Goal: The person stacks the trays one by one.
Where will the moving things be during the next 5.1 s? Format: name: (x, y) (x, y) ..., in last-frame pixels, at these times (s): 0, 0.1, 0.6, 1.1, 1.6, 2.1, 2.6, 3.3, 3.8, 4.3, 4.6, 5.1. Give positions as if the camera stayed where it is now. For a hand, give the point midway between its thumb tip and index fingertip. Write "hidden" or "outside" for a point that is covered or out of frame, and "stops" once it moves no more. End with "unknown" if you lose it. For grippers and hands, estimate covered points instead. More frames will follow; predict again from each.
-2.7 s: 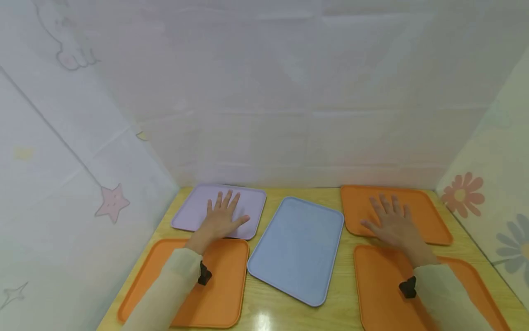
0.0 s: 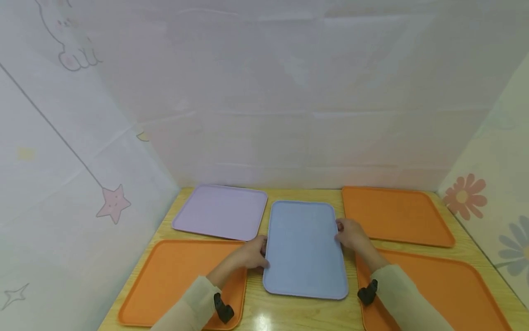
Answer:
orange tray: (430, 293) (430, 293) (430, 293) (430, 293) (430, 293) (430, 293) (424, 298) (416, 293) (386, 278) (351, 261) (333, 247) (315, 243)
left hand: (261, 252) (262, 252) (263, 253) (263, 253) (263, 253) (263, 253) (263, 253) (263, 253) (264, 250) (269, 238) (276, 236) (269, 230)
right hand: (331, 229) (331, 228) (344, 226) (386, 241) (406, 254) (413, 259) (415, 258) (416, 253) (401, 241) (375, 234) (363, 231) (345, 235)

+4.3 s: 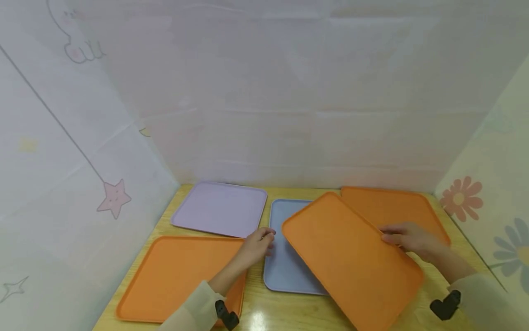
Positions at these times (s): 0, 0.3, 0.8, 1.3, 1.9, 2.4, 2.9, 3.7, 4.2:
orange tray: (353, 257) (334, 243) (316, 239) (307, 238) (308, 241) stops
left hand: (269, 235) (276, 234) (269, 228) (262, 225) (264, 226) (264, 226) (264, 227) (263, 232) (264, 233)
right hand: (374, 233) (361, 230) (344, 234) (336, 228) (334, 228) (331, 228) (329, 230) (329, 233) (358, 220)

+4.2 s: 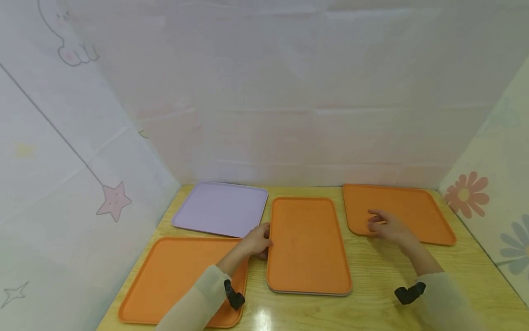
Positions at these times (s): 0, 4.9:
orange tray: (397, 212) (339, 231)
left hand: (266, 233) (271, 223)
right hand: (361, 219) (390, 233)

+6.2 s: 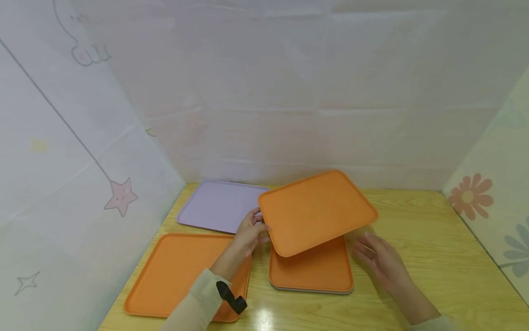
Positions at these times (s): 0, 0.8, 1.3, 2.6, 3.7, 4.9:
orange tray: (317, 211) (314, 209) (313, 208) (316, 235) (310, 237) (310, 240)
left hand: (259, 217) (261, 219) (262, 221) (269, 214) (267, 223) (269, 226)
right hand: (357, 232) (335, 226) (334, 224) (348, 225) (338, 225) (336, 230)

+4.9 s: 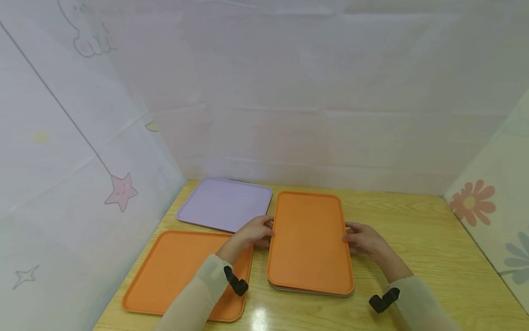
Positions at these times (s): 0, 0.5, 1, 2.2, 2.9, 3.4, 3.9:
orange tray: (310, 241) (311, 242) (314, 251) stops
left hand: (269, 226) (268, 226) (249, 226) (175, 228) (159, 238) (151, 245) unknown

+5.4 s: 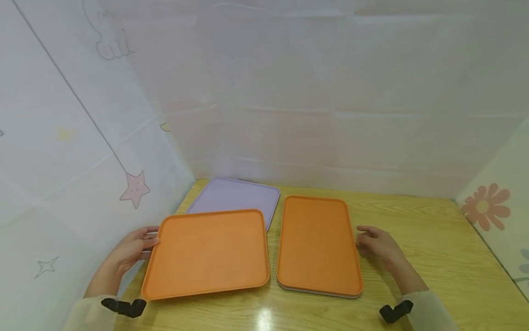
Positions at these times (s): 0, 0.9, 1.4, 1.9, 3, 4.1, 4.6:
orange tray: (210, 253) (253, 218) (282, 210) (292, 209) (309, 217) (315, 241) (316, 241)
left hand: (154, 234) (197, 219) (227, 217) (238, 218) (251, 225) (271, 223) (273, 224)
right hand: (351, 233) (329, 236) (322, 229) (321, 226) (338, 225) (345, 233) (345, 231)

